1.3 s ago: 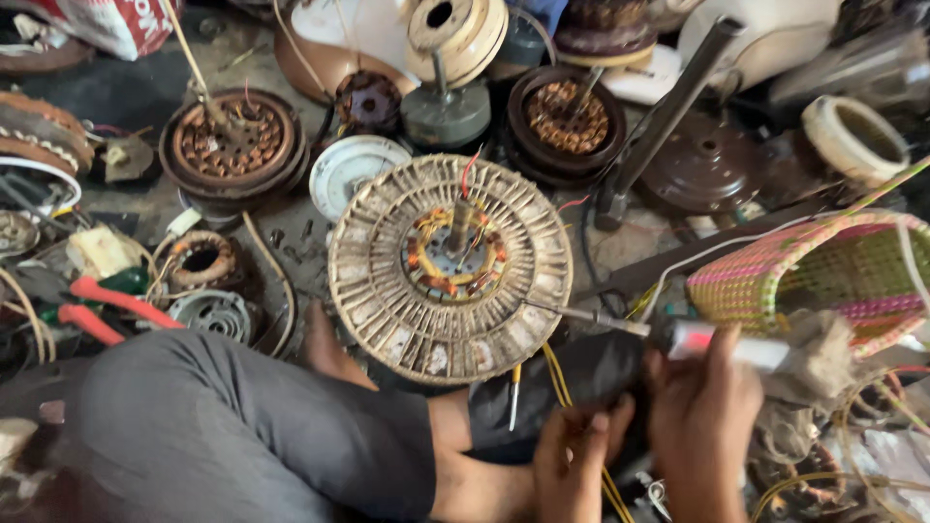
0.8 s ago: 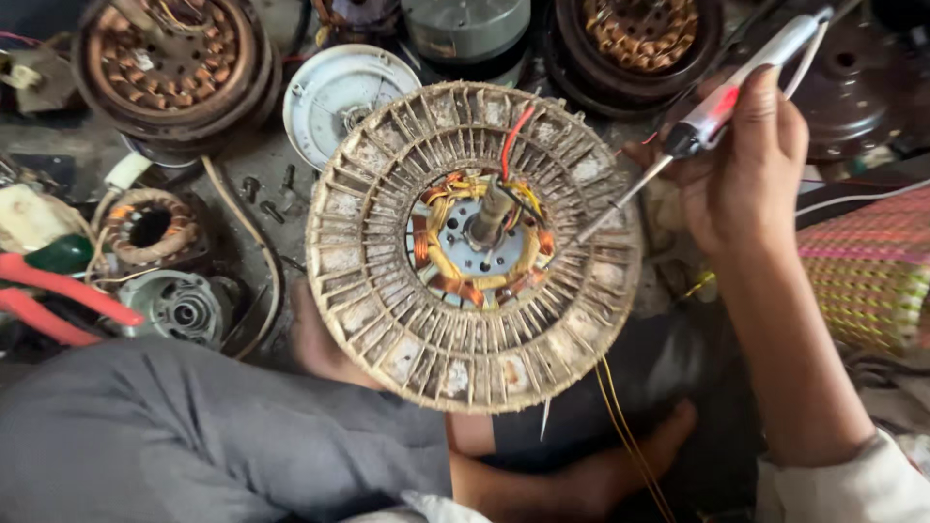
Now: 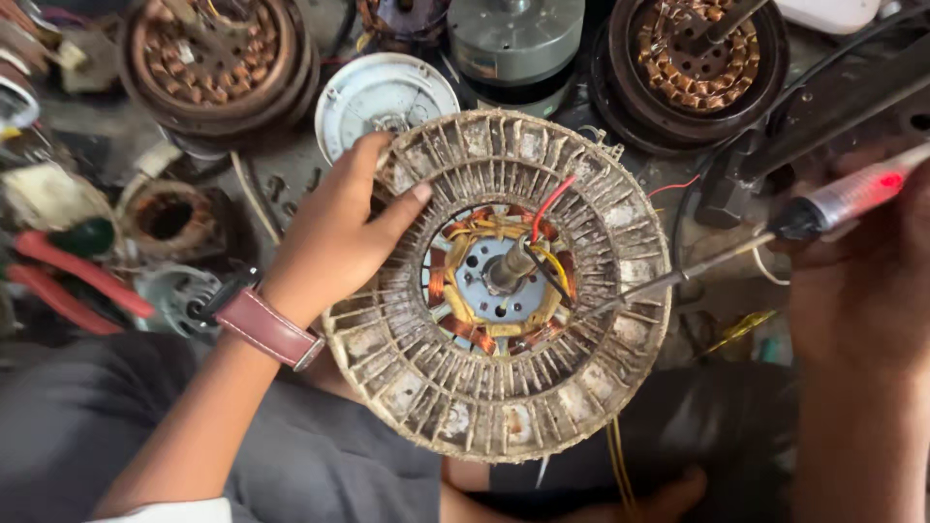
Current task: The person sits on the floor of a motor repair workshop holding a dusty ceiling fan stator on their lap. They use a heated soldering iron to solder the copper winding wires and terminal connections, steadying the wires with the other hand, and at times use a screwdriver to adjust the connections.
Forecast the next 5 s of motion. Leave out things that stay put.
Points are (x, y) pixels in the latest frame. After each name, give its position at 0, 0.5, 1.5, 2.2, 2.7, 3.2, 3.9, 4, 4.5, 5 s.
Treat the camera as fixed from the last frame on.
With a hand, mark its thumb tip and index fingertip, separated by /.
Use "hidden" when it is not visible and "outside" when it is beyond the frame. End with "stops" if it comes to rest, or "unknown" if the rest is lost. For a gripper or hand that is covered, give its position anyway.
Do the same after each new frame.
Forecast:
soldering iron with red light: (796, 219) (766, 178) (756, 189) (794, 232) (775, 226) (785, 229) (776, 223) (776, 224) (796, 239) (788, 325)
left hand: (415, 185)/(385, 138) (430, 198)/(388, 143) (431, 193)/(387, 134) (429, 191)/(386, 134) (431, 192)/(388, 135) (431, 191)/(389, 137) (431, 191)/(389, 135) (430, 191)/(390, 138) (429, 191)/(389, 138) (426, 181)/(390, 123)
right hand: (925, 203)/(871, 202) (897, 127)/(831, 143) (868, 153)/(820, 149) outside/(912, 200) (914, 185)/(872, 196) (924, 183)/(889, 177) (918, 185)/(883, 188) (918, 180)/(883, 185) outside/(906, 198) outside

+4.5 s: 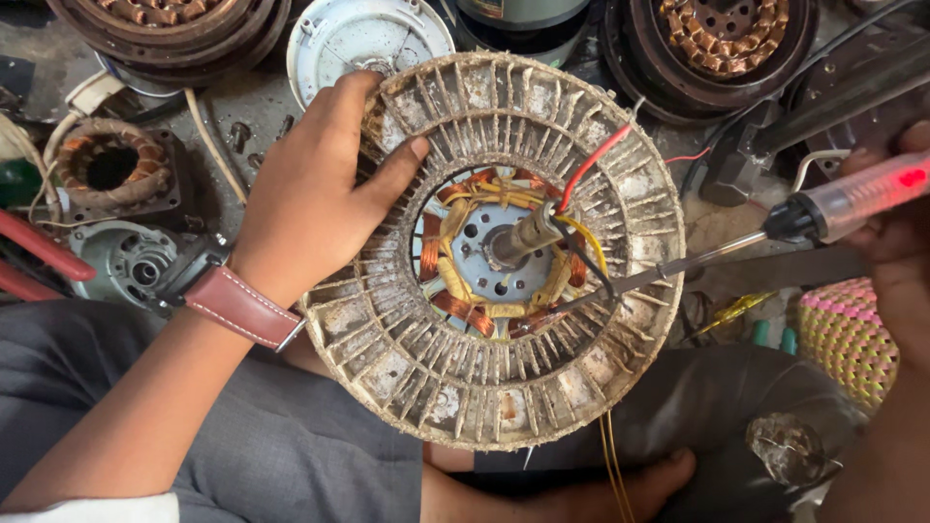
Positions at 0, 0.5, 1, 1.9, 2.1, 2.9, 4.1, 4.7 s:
soldering iron with red light: (792, 221) (787, 310) (744, 402) (764, 366) (774, 357) (804, 320) (798, 317) (800, 305)
right hand: outside/(909, 183) outside (909, 519)/(919, 488) outside/(924, 435) outside outside outside outside

